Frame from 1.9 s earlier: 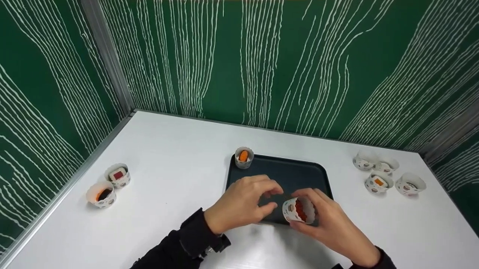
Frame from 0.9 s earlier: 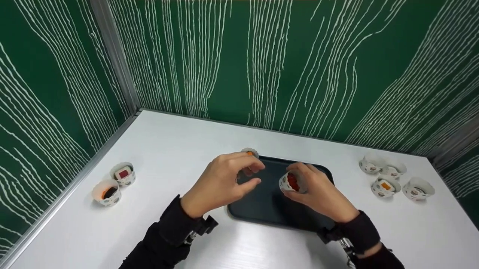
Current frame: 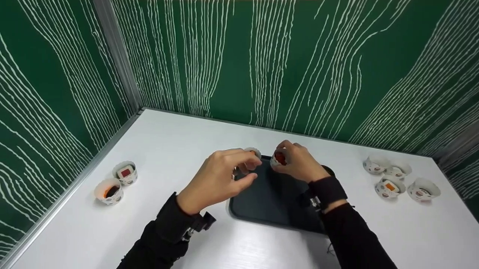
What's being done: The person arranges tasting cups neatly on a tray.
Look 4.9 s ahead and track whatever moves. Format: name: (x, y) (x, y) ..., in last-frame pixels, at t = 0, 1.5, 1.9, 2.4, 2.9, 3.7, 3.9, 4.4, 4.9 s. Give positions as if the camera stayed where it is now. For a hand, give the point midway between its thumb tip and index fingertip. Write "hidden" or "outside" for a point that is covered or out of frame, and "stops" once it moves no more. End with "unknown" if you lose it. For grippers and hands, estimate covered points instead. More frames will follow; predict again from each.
right hand: (284, 157) (277, 161) (279, 161) (284, 159) (283, 159) (291, 157) (295, 158) (301, 166) (304, 183)

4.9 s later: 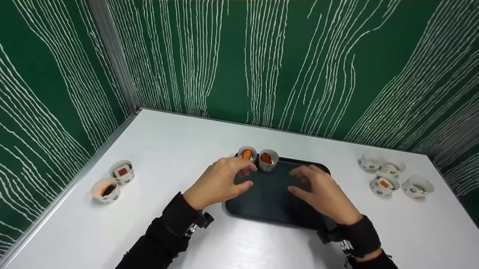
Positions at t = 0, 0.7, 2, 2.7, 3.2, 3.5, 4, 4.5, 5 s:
paper cup with red-centered square sushi: (122, 173) (122, 173) (122, 173) (122, 173) (124, 171) (124, 171) (125, 171) (132, 167) (149, 165)
left hand: (264, 177) (240, 174) (150, 158) (139, 164) (138, 168) (139, 167) (141, 168) (147, 163) (164, 162)
right hand: (299, 181) (300, 188) (301, 196) (301, 199) (301, 199) stops

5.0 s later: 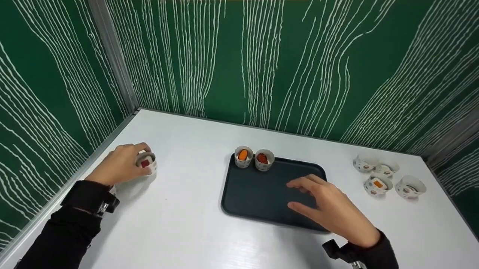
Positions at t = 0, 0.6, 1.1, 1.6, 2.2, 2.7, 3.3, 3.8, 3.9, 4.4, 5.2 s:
paper cup with red-centered square sushi: (146, 164) (174, 165) (196, 172) (219, 179) (241, 185) (258, 194) (268, 198) (269, 196) (268, 195) (270, 193) (274, 189)
left hand: (161, 161) (188, 164) (210, 170) (234, 178) (256, 183) (273, 191) (283, 196) (284, 193) (284, 192) (278, 188) (278, 185)
right hand: (297, 195) (297, 195) (297, 195) (296, 195) (295, 195) (293, 196) (288, 200) (288, 198) (288, 197) (288, 194) (288, 191)

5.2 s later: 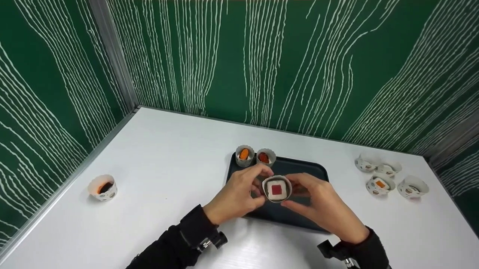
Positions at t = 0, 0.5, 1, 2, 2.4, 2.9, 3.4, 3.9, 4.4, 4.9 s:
paper cup with red-centered square sushi: (277, 189) (279, 188) (282, 189) (290, 196) (292, 198) (291, 199) (295, 194) (300, 185) (301, 175) (299, 167)
left hand: (280, 185) (279, 187) (280, 189) (286, 197) (288, 198) (285, 197) (275, 184) (271, 179) (267, 175) (266, 173)
right hand: (290, 191) (291, 190) (292, 189) (290, 195) (291, 198) (290, 200) (295, 195) (301, 185) (302, 174) (301, 165)

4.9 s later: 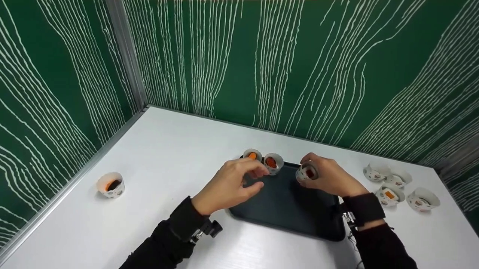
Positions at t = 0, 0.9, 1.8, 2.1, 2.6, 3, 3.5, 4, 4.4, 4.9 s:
paper cup with red-centered square sushi: (307, 174) (296, 173) stops
left hand: (275, 179) (276, 182) (275, 182) (275, 182) (275, 183) (275, 183) (271, 183) (246, 177) (219, 169) (184, 159)
right hand: (309, 172) (300, 170) (302, 165) (302, 165) (303, 166) (306, 166) (313, 169) (321, 175) (323, 179) (327, 182)

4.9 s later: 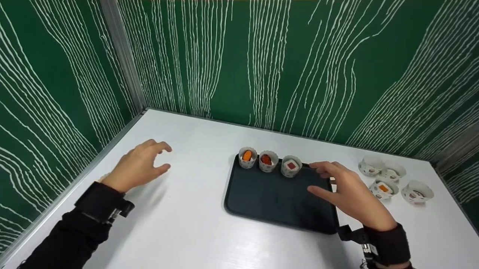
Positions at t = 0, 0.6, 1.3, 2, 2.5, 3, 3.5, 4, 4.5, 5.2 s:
paper cup with orange and black sushi: (111, 185) (111, 185) (111, 185) (114, 185) (114, 185) (119, 183) (142, 175) (176, 168) (209, 166) (251, 172)
left hand: (180, 158) (142, 160) (132, 170) (129, 177) (128, 184) (134, 180) (157, 171) (190, 166) (225, 164) (268, 170)

